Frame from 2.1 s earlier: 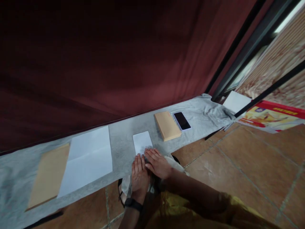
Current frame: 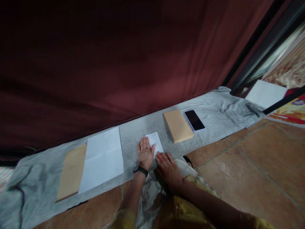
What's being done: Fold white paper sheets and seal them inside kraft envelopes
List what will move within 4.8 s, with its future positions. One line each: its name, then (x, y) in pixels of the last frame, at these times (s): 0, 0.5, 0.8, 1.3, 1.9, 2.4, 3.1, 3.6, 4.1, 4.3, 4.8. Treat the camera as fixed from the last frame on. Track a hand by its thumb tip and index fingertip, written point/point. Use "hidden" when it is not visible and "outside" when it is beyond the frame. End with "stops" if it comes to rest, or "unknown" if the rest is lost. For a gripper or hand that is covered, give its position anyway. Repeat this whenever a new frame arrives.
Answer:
left hand: (154, 146)/(147, 138) (154, 149)/(147, 140) (155, 159)/(149, 149) (157, 170)/(154, 158) (157, 172)/(154, 159) (159, 173)/(154, 159) (154, 173)/(151, 160) (151, 174)/(150, 160) (155, 172)/(152, 159) (156, 171)/(154, 159) (154, 171)/(155, 158)
right hand: (159, 169)/(155, 157) (159, 169)/(155, 158) (160, 169)/(156, 158) (161, 168)/(156, 158) (159, 171)/(155, 159) (163, 169)/(159, 158) (163, 167)/(161, 156) (154, 171)/(152, 159) (160, 169)/(159, 158) (162, 168)/(160, 157) (164, 164)/(162, 155)

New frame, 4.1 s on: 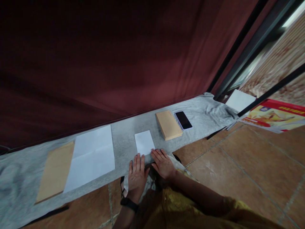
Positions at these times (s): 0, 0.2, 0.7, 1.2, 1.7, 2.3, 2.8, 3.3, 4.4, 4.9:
folded white paper sheet: (144, 143) (144, 143) (144, 143) (144, 143) (139, 144) (140, 146) stops
left hand: (146, 168)/(144, 156) (147, 167)/(146, 155) (145, 167)/(146, 155) (145, 169)/(146, 155) (140, 167)/(136, 156) (142, 163)/(139, 153) (147, 164)/(144, 153) (144, 166)/(145, 154) (150, 163)/(147, 153) (150, 162)/(149, 154)
right hand: (152, 165)/(150, 154) (153, 164)/(151, 154) (155, 160)/(154, 152) (153, 146)/(153, 144) (151, 141)/(147, 140) (143, 136)/(140, 138) (146, 137)/(143, 137) (146, 162)/(142, 153) (153, 161)/(148, 153) (148, 151)/(146, 144)

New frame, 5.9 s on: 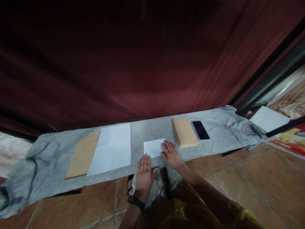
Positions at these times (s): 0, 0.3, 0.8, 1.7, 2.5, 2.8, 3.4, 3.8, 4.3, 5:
left hand: (155, 169)/(150, 157) (160, 167)/(157, 155) (157, 168)/(152, 156) (167, 164)/(164, 154) (168, 164)/(167, 155) (167, 166)/(165, 154) (158, 167)/(151, 156) (161, 166)/(157, 156) (159, 167)/(159, 156) (154, 168)/(150, 156)
right hand: (162, 153)/(162, 144) (162, 154)/(163, 144) (164, 153)/(163, 144) (168, 152)/(163, 146) (166, 148)/(161, 143) (165, 149)/(161, 143) (162, 154)/(162, 143) (162, 154)/(162, 144) (162, 160)/(159, 151) (166, 162)/(163, 155)

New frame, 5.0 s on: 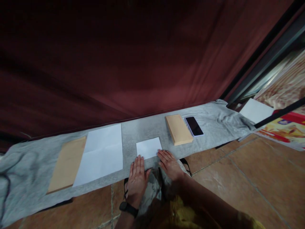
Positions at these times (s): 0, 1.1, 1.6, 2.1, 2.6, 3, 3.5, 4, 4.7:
folded white paper sheet: (149, 148) (151, 149) (154, 144) stops
left hand: (149, 170)/(143, 158) (148, 169)/(141, 157) (147, 166)/(143, 155) (159, 170)/(155, 157) (159, 171)/(155, 158) (161, 169)/(156, 159) (160, 170)/(157, 161) stops
right hand: (160, 163)/(157, 155) (158, 141)/(157, 142) (162, 146)/(163, 147) (164, 150)/(162, 144) (166, 150)/(163, 145) (153, 158)/(148, 156) (150, 158)/(147, 154) (147, 148)/(144, 144) (146, 147)/(144, 142)

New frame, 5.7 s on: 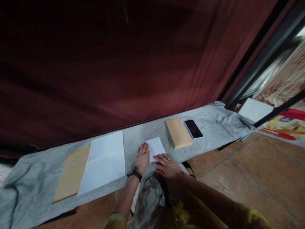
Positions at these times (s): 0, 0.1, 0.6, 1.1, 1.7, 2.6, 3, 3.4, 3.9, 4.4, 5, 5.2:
folded white paper sheet: (156, 149) (156, 149) (156, 149) (156, 149) (156, 149) (154, 147) (148, 156) (150, 155) (151, 152) stops
left hand: (149, 152)/(148, 145) (149, 150)/(149, 143) (150, 157)/(149, 149) (152, 168)/(152, 159) (153, 171)/(152, 163) (152, 159)/(152, 155) (152, 163)/(150, 161) (150, 162)/(149, 156) (147, 156)/(147, 150) (155, 165)/(155, 157) (160, 173)/(158, 161) (161, 173)/(157, 162)
right hand: (157, 172)/(152, 165) (157, 172)/(152, 165) (157, 172)/(153, 165) (157, 171)/(153, 164) (162, 167)/(158, 161) (163, 153)/(162, 153) (154, 177)/(149, 170) (164, 160)/(159, 155) (161, 160)/(156, 156) (161, 160)/(156, 156) (159, 156)/(156, 150) (160, 153)/(158, 147)

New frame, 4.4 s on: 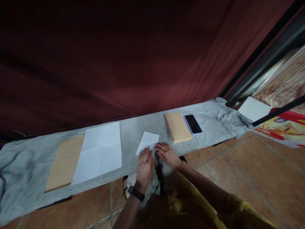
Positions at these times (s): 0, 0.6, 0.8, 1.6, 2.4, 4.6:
kraft envelope: (64, 163) (64, 163) (64, 163) (64, 163) (64, 163) (39, 172)
left hand: (152, 159)/(153, 151) (158, 166)/(155, 155) (158, 167)/(155, 156) (158, 164)/(148, 155) (152, 166)/(142, 155) (22, 190)/(14, 195)
right hand: (159, 153)/(154, 149) (157, 150)/(155, 143) (158, 147)/(156, 141) (154, 154)/(157, 139) (153, 159)/(150, 150) (154, 158)/(150, 151)

